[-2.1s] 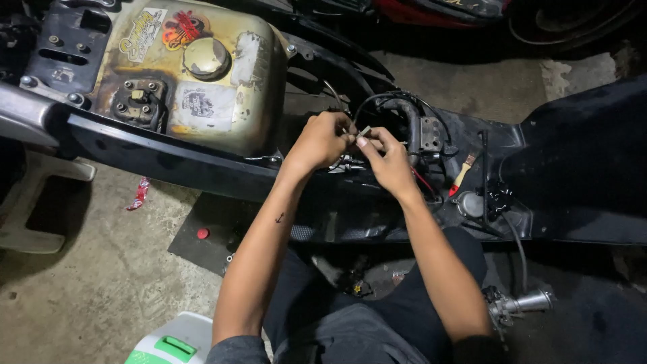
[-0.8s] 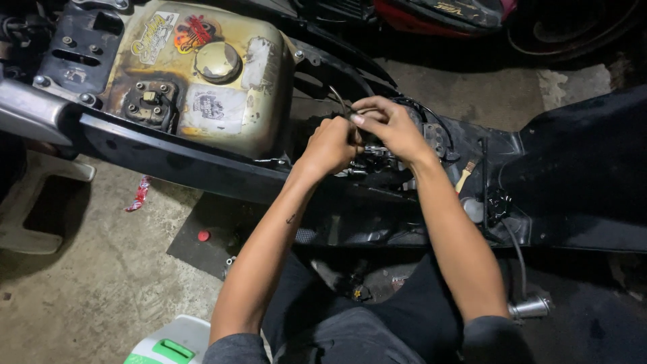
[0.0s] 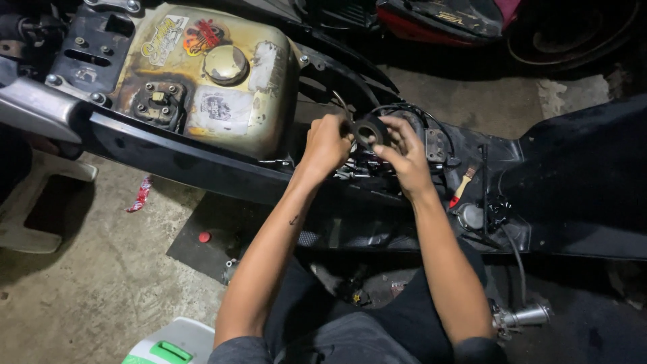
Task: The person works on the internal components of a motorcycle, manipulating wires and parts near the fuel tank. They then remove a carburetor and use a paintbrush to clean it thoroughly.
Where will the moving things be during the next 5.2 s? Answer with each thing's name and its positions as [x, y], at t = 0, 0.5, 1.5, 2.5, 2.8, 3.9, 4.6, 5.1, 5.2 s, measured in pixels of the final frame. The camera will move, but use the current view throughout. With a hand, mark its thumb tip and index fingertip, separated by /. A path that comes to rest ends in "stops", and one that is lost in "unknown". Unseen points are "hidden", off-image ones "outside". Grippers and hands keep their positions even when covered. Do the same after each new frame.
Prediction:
roll of black electrical tape: [370, 132] [373, 141] [369, 150] [359, 111] [347, 109] [374, 150] [371, 154] [371, 148] [370, 146]
black wire bundle with white connector: [353, 140] [361, 128] [363, 130] hidden hidden [366, 130] stops
left hand: [353, 136]/[353, 133] [361, 135]/[359, 138] [357, 135]/[356, 136] [358, 141]/[352, 135] [349, 130]/[340, 114] [360, 123]/[360, 118] [360, 125]/[358, 126] [364, 125]/[365, 124] [365, 126]/[366, 125]
right hand: [375, 144]/[381, 117] [384, 139]/[381, 135] [366, 150]/[366, 146] [347, 118]/[353, 110] [351, 120]/[360, 93] [372, 158]/[374, 146] [365, 163]/[364, 150] [364, 158]/[364, 141] [369, 155]/[367, 137]

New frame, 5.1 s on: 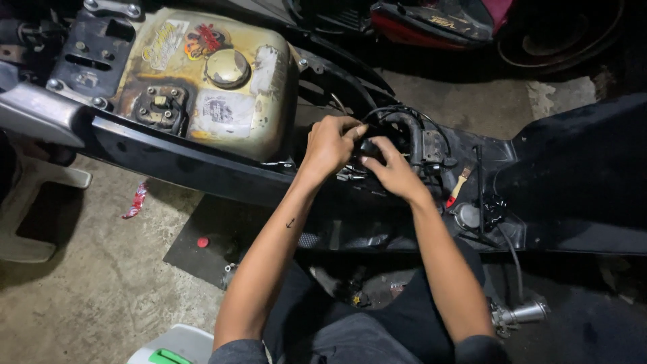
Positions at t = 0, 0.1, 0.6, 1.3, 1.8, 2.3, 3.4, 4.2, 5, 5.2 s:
right hand: [362, 160]/[362, 143] [367, 157]/[365, 139] [362, 151]/[359, 147] [362, 159]/[353, 140] [361, 172]/[362, 171] [357, 173]/[352, 159] [363, 154]/[361, 152] [359, 164]/[355, 154] [364, 176]/[361, 153] [367, 165]/[365, 155]

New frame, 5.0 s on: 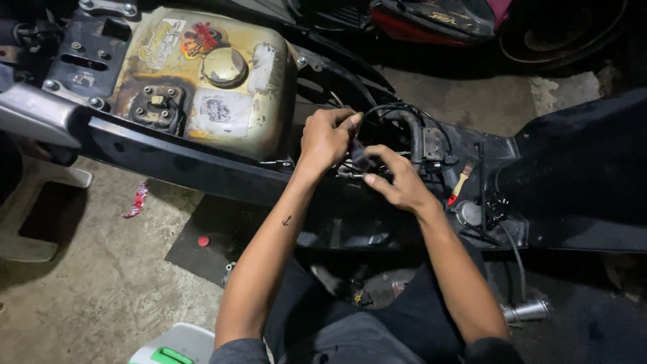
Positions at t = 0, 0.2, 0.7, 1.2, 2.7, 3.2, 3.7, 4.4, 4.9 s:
black wire bundle with white connector: [359, 119] [362, 120] [363, 121] [370, 128] [361, 122] [363, 122] [362, 122] [363, 120] [369, 124]
left hand: [358, 117]/[361, 115] [360, 118]/[363, 117] [361, 119]/[365, 118] [371, 128]/[375, 127] [361, 122]/[362, 122] [363, 122]/[361, 122] [364, 123]/[365, 124] [364, 120]/[365, 121] [371, 123]/[369, 124]
right hand: [364, 175]/[360, 152] [367, 164]/[365, 154] [368, 153]/[365, 140] [365, 151]/[350, 150] [360, 165]/[355, 148] [354, 170]/[359, 163] [360, 171]/[356, 156] [374, 180]/[377, 168] [365, 159]/[365, 153]

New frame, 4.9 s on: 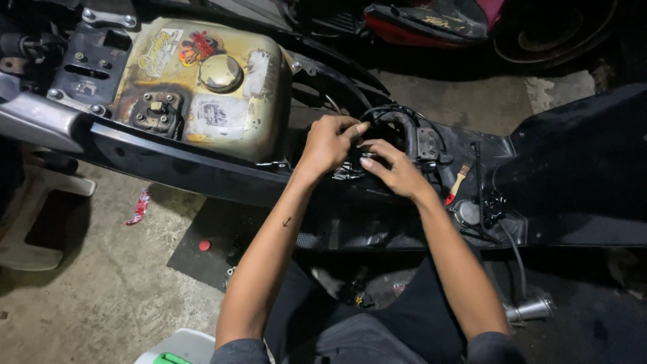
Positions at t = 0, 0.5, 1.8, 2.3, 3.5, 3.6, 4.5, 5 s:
black wire bundle with white connector: [364, 126] [361, 136] [365, 132] [366, 134] [371, 140] [372, 140] [359, 137] [359, 137]
left hand: [366, 125]/[364, 126] [367, 150]/[360, 134] [359, 146]/[354, 153] [364, 147]/[354, 154] [355, 151]/[358, 149] [354, 155]/[358, 148] [346, 143]/[344, 145] [345, 148]/[347, 149]
right hand: [361, 160]/[361, 155] [364, 162]/[360, 157] [362, 153]/[360, 154] [365, 162]/[362, 161] [391, 156]/[387, 157] [385, 151]/[381, 136] [369, 149]/[366, 146] [373, 153]/[368, 148]

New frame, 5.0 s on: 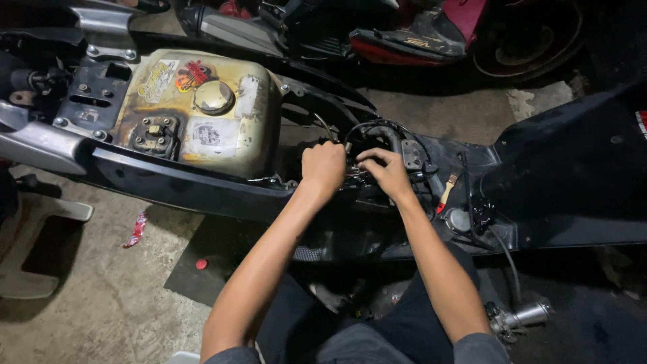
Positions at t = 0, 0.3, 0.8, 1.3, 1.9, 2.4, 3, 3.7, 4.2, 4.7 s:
roll of black electrical tape: hidden [374, 160] [388, 161] [391, 167] [408, 170] [425, 172] [468, 188] [462, 185] hidden hidden
black wire bundle with white connector: [348, 149] [346, 147] [351, 150] [355, 155] [337, 164] stops
left hand: [333, 160]/[335, 160] [334, 160]/[336, 162] [336, 160]/[338, 163] [339, 166]/[341, 168] [395, 186]/[404, 162] [387, 195]/[382, 192] [402, 210]/[391, 178] [397, 200]/[397, 180] stops
right hand: [360, 163]/[356, 158] [360, 162]/[356, 149] [391, 145]/[378, 142] [388, 153]/[378, 141] [416, 152]/[401, 138] [447, 145]/[416, 151] [456, 181]/[465, 177] [451, 193]/[456, 179] [440, 189]/[453, 175] [442, 183]/[437, 182]

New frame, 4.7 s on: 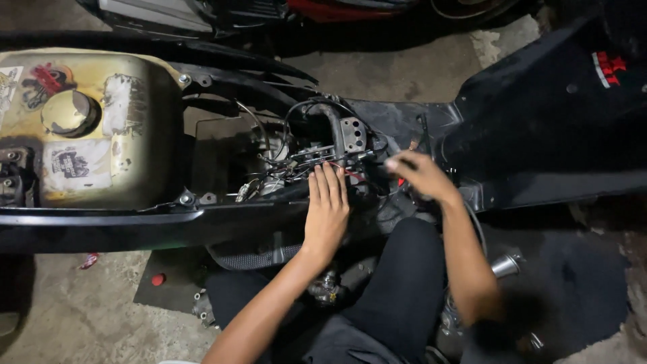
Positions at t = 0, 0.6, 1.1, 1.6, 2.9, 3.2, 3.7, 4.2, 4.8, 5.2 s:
red and black wire: [353, 174] [355, 165] [358, 164] [371, 175] [354, 173] stops
left hand: [339, 194]/[339, 170] [358, 207]/[340, 176] [345, 175]/[351, 163] [360, 176]/[363, 175] [356, 206]/[357, 196] [354, 206]/[357, 197] [356, 225]/[358, 204] [361, 276]/[358, 266] [362, 300]/[348, 296] [352, 294]/[340, 292]
right hand: [389, 165]/[387, 164] [367, 163]/[365, 158] [365, 167]/[358, 162] [376, 179]/[370, 180] [372, 137]/[371, 133] [378, 148]/[378, 137] [376, 158]/[373, 136] [382, 179]/[389, 158] [405, 193]/[407, 188] [379, 157]/[378, 137]

